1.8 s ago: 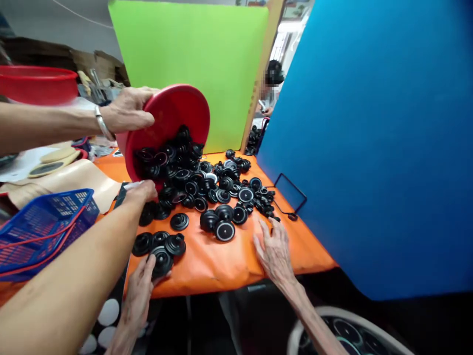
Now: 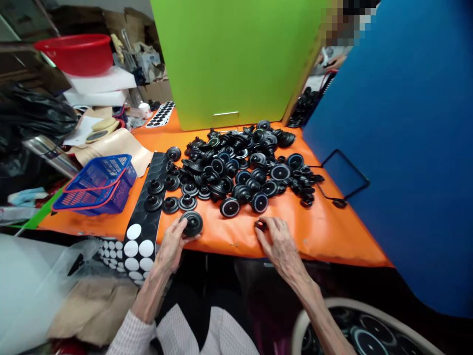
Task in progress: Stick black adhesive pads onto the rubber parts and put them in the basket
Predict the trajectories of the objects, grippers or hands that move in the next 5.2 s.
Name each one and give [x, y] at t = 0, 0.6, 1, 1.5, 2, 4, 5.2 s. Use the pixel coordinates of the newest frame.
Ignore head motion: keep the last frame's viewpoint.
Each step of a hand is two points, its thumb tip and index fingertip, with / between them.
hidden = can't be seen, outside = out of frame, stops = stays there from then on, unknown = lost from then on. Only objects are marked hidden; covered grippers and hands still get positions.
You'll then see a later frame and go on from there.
black rubber disc: [191, 224] [203, 228] [203, 228] [201, 229] [208, 228] [211, 227] [186, 205]
small black knob: [260, 226] [205, 233] hidden hidden hidden hidden hidden
left hand: [190, 218]/[195, 218] [198, 226]/[205, 223] [195, 233]/[198, 223] [195, 236]/[198, 225] [201, 235]/[202, 222] [209, 227]/[212, 222] [222, 224]/[230, 208]
right hand: [258, 227]/[255, 221] [207, 238]/[204, 225] [201, 234]/[206, 222] [196, 236]/[201, 229] [204, 233]/[206, 229] [210, 232]/[211, 225] [278, 219]/[276, 215]

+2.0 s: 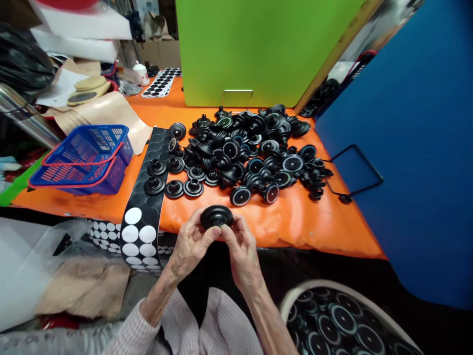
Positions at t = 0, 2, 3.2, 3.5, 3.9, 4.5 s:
black rubber disc: [217, 217] [219, 215] [190, 191] stops
black rubber disc: [240, 196] [240, 196] [235, 204] [232, 201] [224, 210] [211, 199]
small black knob: hidden hidden [290, 208] [284, 215] [254, 218] [254, 216]
left hand: [220, 227]/[217, 212] [224, 218]/[224, 211] [232, 213]/[241, 198] [236, 200]/[237, 199] [229, 202]/[230, 204] [257, 194]/[258, 175]
right hand: [221, 225]/[220, 219] [225, 223]/[223, 215] [288, 211]/[284, 207] [279, 217]/[279, 212] [251, 220]/[251, 213] [251, 217]/[249, 212]

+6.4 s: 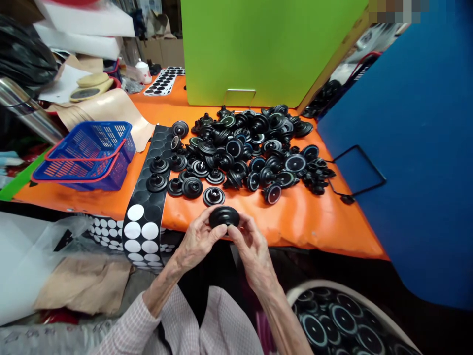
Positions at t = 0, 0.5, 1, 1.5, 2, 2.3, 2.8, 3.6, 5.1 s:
black rubber disc: [224, 217] [195, 167] hidden hidden hidden hidden hidden hidden hidden
black rubber disc: hidden hidden [222, 200] [221, 222] [195, 216] [201, 214] [211, 215] [215, 215] [212, 176]
black rubber disc: hidden [235, 180] [236, 203] [243, 202] [235, 191] stops
small black knob: [347, 199] [347, 199] [347, 199] [347, 199] [342, 201] [339, 202] [252, 221] hidden hidden
left hand: [228, 227]/[227, 208] [206, 169]/[193, 153] [231, 193]/[229, 193] [221, 220]/[224, 201] [197, 205]/[201, 210] [200, 206]/[207, 205] [213, 213]/[219, 211] [221, 223]/[221, 211] [226, 170]/[222, 168]
right hand: [228, 225]/[229, 216] [232, 188]/[237, 175] [235, 214]/[237, 200] [233, 205]/[240, 203] [343, 196]/[340, 190] [321, 198]/[319, 199] [249, 223]/[247, 214] [227, 224]/[231, 209] [234, 174]/[231, 168]

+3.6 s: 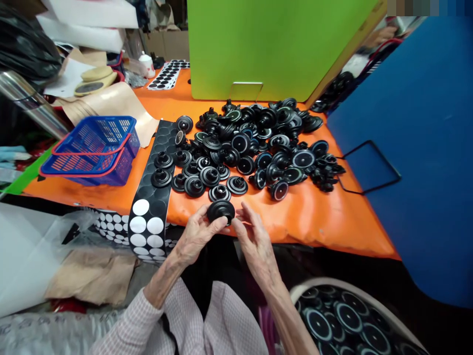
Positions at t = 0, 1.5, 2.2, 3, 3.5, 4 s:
black rubber disc: [220, 211] [217, 172] [193, 188] stops
black rubber disc: hidden hidden [218, 213] [223, 212] [226, 214] [230, 182]
small black knob: hidden hidden [292, 204] [236, 218] hidden hidden
left hand: [228, 219]/[227, 207] [233, 165]/[228, 163] [220, 206]/[223, 209] [228, 213]/[228, 204] [233, 221]/[232, 205] [241, 186]/[231, 172]
right hand: [234, 221]/[237, 205] [241, 169]/[239, 164] [288, 206]/[288, 203] [235, 223]/[237, 214] [236, 221]/[232, 211] [266, 200]/[268, 192]

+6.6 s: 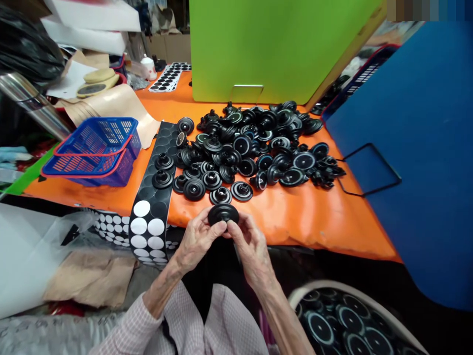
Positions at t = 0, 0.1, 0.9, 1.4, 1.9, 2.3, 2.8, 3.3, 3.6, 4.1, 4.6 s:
black rubber disc: [241, 191] [241, 191] [241, 191] [242, 195] [226, 210] [226, 207] [221, 214] [223, 215] [227, 216] [231, 211] hidden
black rubber disc: [223, 215] [221, 216] [220, 206] hidden hidden hidden hidden hidden hidden hidden hidden
small black knob: hidden hidden hidden hidden hidden [292, 202] [246, 221] [235, 223] hidden hidden hidden
left hand: [228, 223]/[228, 212] [227, 221]/[228, 212] [228, 214]/[226, 199] [238, 203]/[235, 205] [228, 206]/[231, 212] [227, 204]/[232, 208] [227, 213]/[230, 209] [233, 221]/[233, 211] [235, 223]/[234, 211] [239, 212]/[237, 203] [246, 200]/[242, 202]
right hand: [227, 222]/[226, 218] [227, 220]/[226, 218] [229, 210]/[225, 202] [247, 197]/[242, 197] [322, 178]/[322, 176] [290, 207]/[289, 206] [248, 226]/[246, 216] [233, 230]/[229, 214] [235, 222]/[233, 212] [252, 212]/[244, 204] [274, 189]/[268, 190]

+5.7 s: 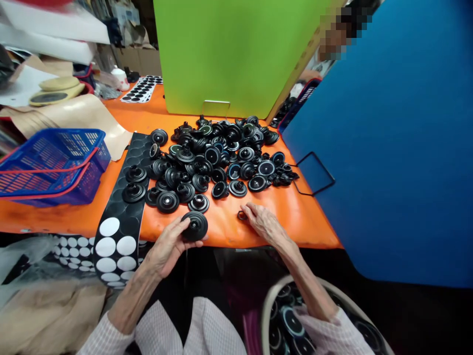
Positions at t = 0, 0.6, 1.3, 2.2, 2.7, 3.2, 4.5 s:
black rubber disc: [194, 226] [197, 224] [200, 223] [207, 217] [206, 194] hidden hidden
black rubber disc: [237, 187] [237, 187] [237, 187] [237, 187] [241, 191] [213, 223] [197, 224]
small black knob: [242, 215] [212, 226] hidden hidden hidden hidden hidden
left hand: [193, 218]/[199, 219] [200, 221]/[203, 217] [205, 231]/[204, 218] [215, 223]/[212, 208] [216, 207]/[212, 210] [213, 216]/[215, 218] [200, 222]/[204, 216]
right hand: [244, 208]/[242, 216] [211, 234]/[210, 225] [209, 232]/[208, 220] [218, 222]/[214, 213] [243, 189]/[241, 187] [271, 188]/[267, 181] [209, 233]/[207, 219]

